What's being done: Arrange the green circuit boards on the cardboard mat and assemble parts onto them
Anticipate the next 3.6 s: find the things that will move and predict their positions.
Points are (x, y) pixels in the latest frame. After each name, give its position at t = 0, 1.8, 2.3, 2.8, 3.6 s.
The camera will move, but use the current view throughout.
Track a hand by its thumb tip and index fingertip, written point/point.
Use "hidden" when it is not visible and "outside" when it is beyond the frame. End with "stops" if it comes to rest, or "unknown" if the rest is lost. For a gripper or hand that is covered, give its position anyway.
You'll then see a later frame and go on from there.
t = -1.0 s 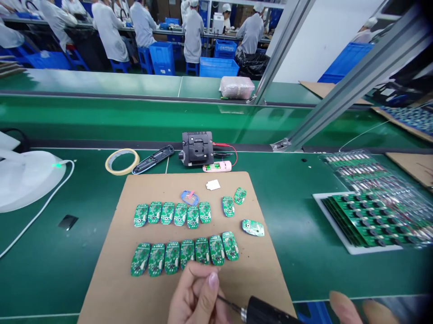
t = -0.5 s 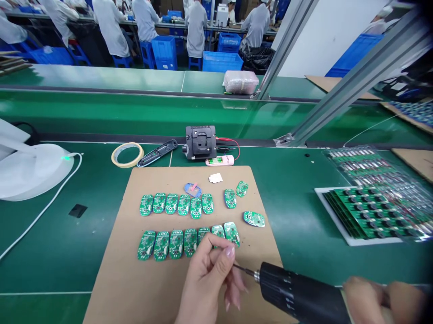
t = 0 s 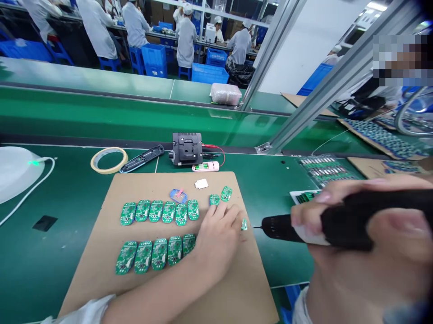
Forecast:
black electric screwdriver: (338, 221) (216, 212) (25, 194) (27, 199) (27, 199)
green circuit board in blue casing: (244, 224) hidden hidden (231, 166) (195, 153)
left hand: (240, 236)/(241, 221) (165, 281)/(198, 230) outside (75, 176)/(79, 160) (190, 159)/(186, 133)

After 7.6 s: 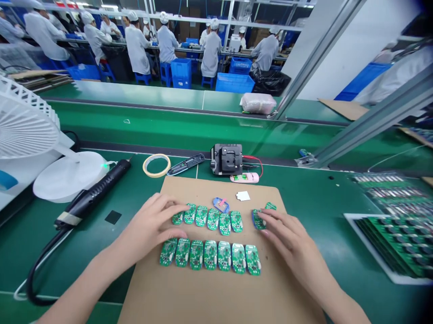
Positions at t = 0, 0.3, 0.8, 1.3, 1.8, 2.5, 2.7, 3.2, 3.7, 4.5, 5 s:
green circuit board in blue casing: (258, 219) (251, 225) (238, 226) (249, 226) (249, 226) hidden hidden hidden (249, 226) stops
left hand: (185, 234)/(190, 211) (210, 236)/(213, 203) (208, 240)/(210, 210) (186, 218)/(188, 198) (201, 238)/(207, 206) (216, 268)/(221, 219) (215, 267)/(223, 219) (216, 264)/(223, 219) (161, 266)/(170, 232) (175, 274)/(179, 242) (212, 299)/(205, 249)
right hand: (267, 232)/(256, 218) (256, 234)/(247, 220) (245, 235)/(234, 221) (263, 221)/(254, 218) (260, 219)/(252, 219) (242, 251)/(230, 227) (239, 253)/(226, 231) (239, 252)/(226, 232) (266, 231)/(255, 214) (262, 228)/(252, 215) (262, 225)/(251, 214)

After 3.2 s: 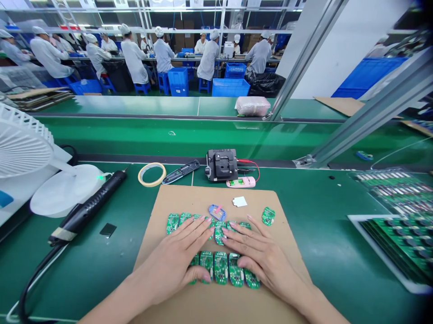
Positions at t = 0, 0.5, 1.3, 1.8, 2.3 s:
left hand: (210, 277)/(216, 228) (150, 282)/(160, 245) (167, 290)/(170, 255) (206, 317)/(198, 262) outside/(228, 266)
right hand: (234, 263)/(221, 242) (262, 239)/(250, 221) (258, 235)/(248, 222) stops

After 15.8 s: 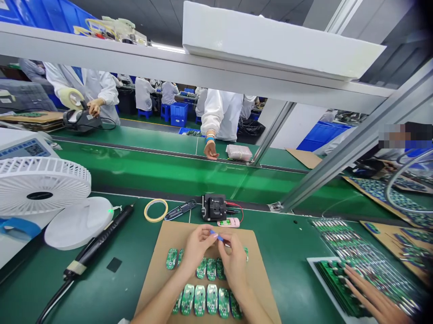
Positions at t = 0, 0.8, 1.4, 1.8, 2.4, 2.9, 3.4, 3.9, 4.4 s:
blue plastic casing with pink tab: (216, 236) (216, 237) (213, 237) (215, 237) (216, 238) (218, 235) (218, 233) (223, 237) (230, 243)
left hand: (217, 234)/(213, 229) (212, 239)/(218, 231) (205, 236)/(210, 253) (209, 242)/(213, 257) (209, 242)/(209, 261) (212, 241)/(210, 257) (213, 240)/(212, 254) (218, 242)/(219, 252) (221, 247)/(224, 255)
right hand: (222, 238)/(219, 238) (216, 244)/(212, 244) (214, 238)/(213, 243) (214, 241)/(209, 240) (215, 243)/(213, 251) (215, 240)/(213, 247) (214, 238)/(213, 243) unknown

